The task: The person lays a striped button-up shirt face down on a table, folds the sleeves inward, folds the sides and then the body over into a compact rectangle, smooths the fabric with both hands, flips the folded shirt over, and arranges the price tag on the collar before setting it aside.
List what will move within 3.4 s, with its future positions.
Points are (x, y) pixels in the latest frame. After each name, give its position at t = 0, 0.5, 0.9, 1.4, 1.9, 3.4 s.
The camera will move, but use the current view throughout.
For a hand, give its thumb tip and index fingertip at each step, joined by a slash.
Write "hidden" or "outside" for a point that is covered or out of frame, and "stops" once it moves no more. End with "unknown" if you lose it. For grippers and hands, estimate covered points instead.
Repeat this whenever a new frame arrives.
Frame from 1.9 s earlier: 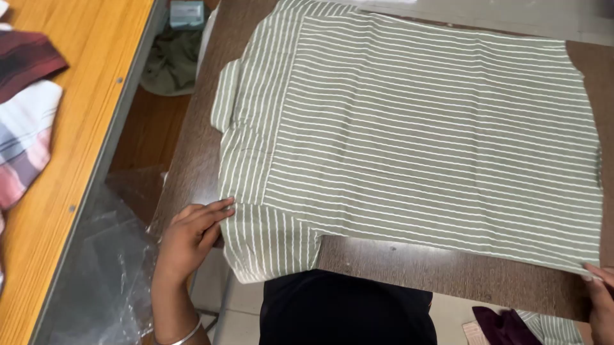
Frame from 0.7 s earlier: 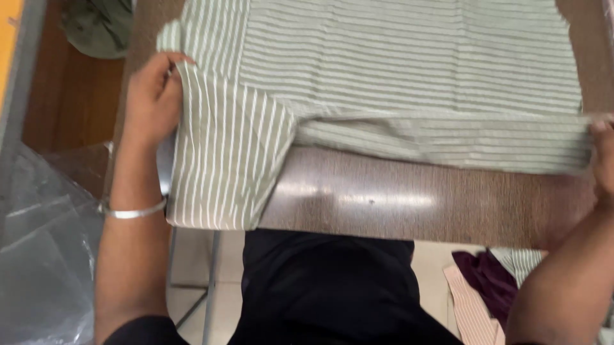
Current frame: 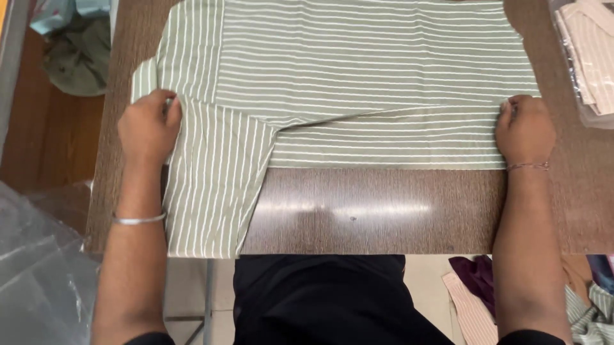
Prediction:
green striped button-up shirt: (336, 86) (334, 88) (334, 95) (340, 91) (337, 89) (349, 88)
left hand: (176, 101)/(170, 94) (164, 110)/(155, 102) (174, 116)/(166, 107) (178, 112)/(169, 104) (178, 115)/(172, 105) (150, 102)/(119, 101)
right hand: (509, 104)/(513, 105) (516, 97)/(517, 95) (524, 96)/(524, 97) (524, 99)/(524, 98) (520, 100)/(539, 85) (520, 113)/(534, 121)

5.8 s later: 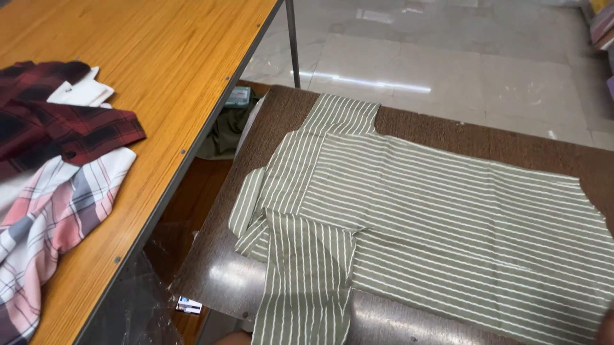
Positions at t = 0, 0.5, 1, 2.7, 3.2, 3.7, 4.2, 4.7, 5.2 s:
green striped button-up shirt: hidden (426, 228) (432, 228) (430, 231) (431, 226) (422, 227) (422, 221) (418, 218) (425, 221)

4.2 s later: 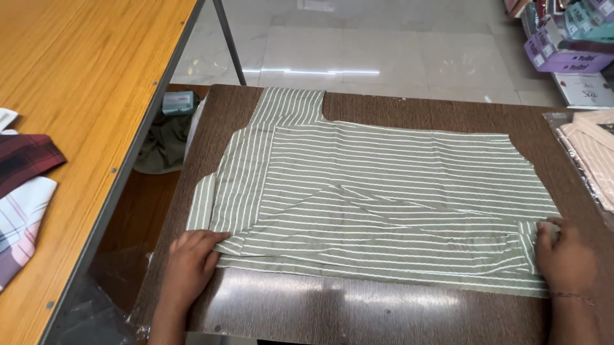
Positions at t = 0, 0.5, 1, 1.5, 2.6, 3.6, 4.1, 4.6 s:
left hand: (216, 253)/(225, 235) (217, 259)/(226, 236) (237, 272)/(237, 227) (339, 248)/(343, 213) (319, 242)/(319, 203) (252, 228)/(250, 205) (185, 202)/(179, 205) (204, 222)/(185, 225)
right hand: (541, 227)/(553, 227) (540, 228)/(554, 229) (525, 228)/(546, 225) (365, 238)/(374, 199) (482, 236)/(488, 208) (481, 233)/(489, 208) (521, 227)/(532, 228) (551, 257)/(569, 272)

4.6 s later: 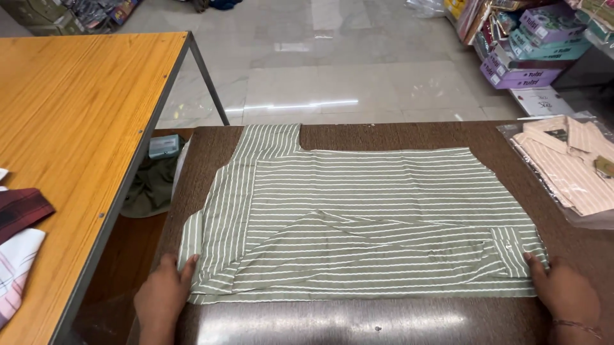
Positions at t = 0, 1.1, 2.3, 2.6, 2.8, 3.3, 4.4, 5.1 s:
green striped button-up shirt: (363, 222) (367, 243) (366, 241) (363, 234) (364, 226) (363, 238) (362, 259) (361, 255)
left hand: (194, 259)/(174, 264) (188, 244)/(173, 248) (244, 168)/(236, 169) (242, 161)/(235, 161) (237, 149)/(229, 150) (215, 184)/(211, 185) (206, 235)/(217, 230) (215, 236)/(214, 222)
right hand: (529, 256)/(549, 269) (588, 259)/(579, 265) (476, 170)/(475, 163) (477, 163)/(478, 163) (489, 153)/(489, 152) (523, 188)/(528, 185) (482, 230)/(481, 218) (333, 224)/(341, 196)

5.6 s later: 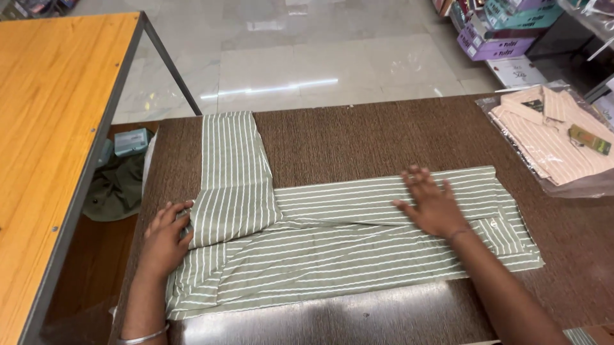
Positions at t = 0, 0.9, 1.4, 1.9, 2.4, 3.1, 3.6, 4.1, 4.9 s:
green striped button-up shirt: (345, 240) (345, 243) (337, 239) (346, 248) (344, 255) (342, 249) stops
left hand: (193, 233)/(192, 217) (202, 171)/(194, 172) (214, 161)/(205, 158) (213, 161)/(216, 152) (279, 342)/(286, 307) (269, 324)/(263, 331) (272, 343)/(278, 289) outside/(302, 303) outside
right hand: (396, 201)/(404, 169) (446, 198)/(462, 172) (446, 198)/(461, 173) (450, 199)/(462, 174) (453, 198)/(464, 173) (279, 307)/(269, 270) (287, 285)/(270, 248) (309, 284)/(290, 238) (394, 269)/(380, 249)

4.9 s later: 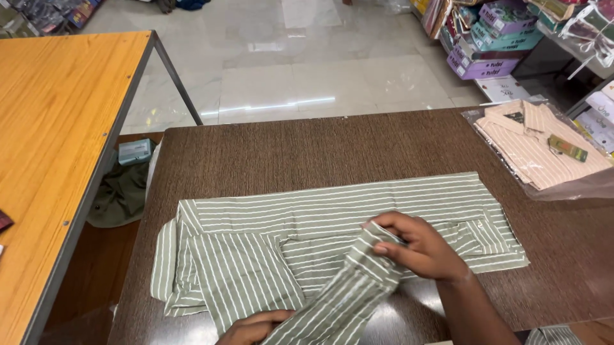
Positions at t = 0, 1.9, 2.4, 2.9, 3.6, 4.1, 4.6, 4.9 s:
green striped button-up shirt: (336, 238) (340, 230) (342, 223) (337, 228) (340, 230) (342, 217) stops
left hand: (276, 335)/(283, 341) (252, 307)/(248, 290) (224, 222)/(218, 213) (201, 196)/(203, 191) (331, 267)/(331, 224) (313, 272)/(305, 226) (305, 273)/(303, 227) (307, 265)/(304, 219)

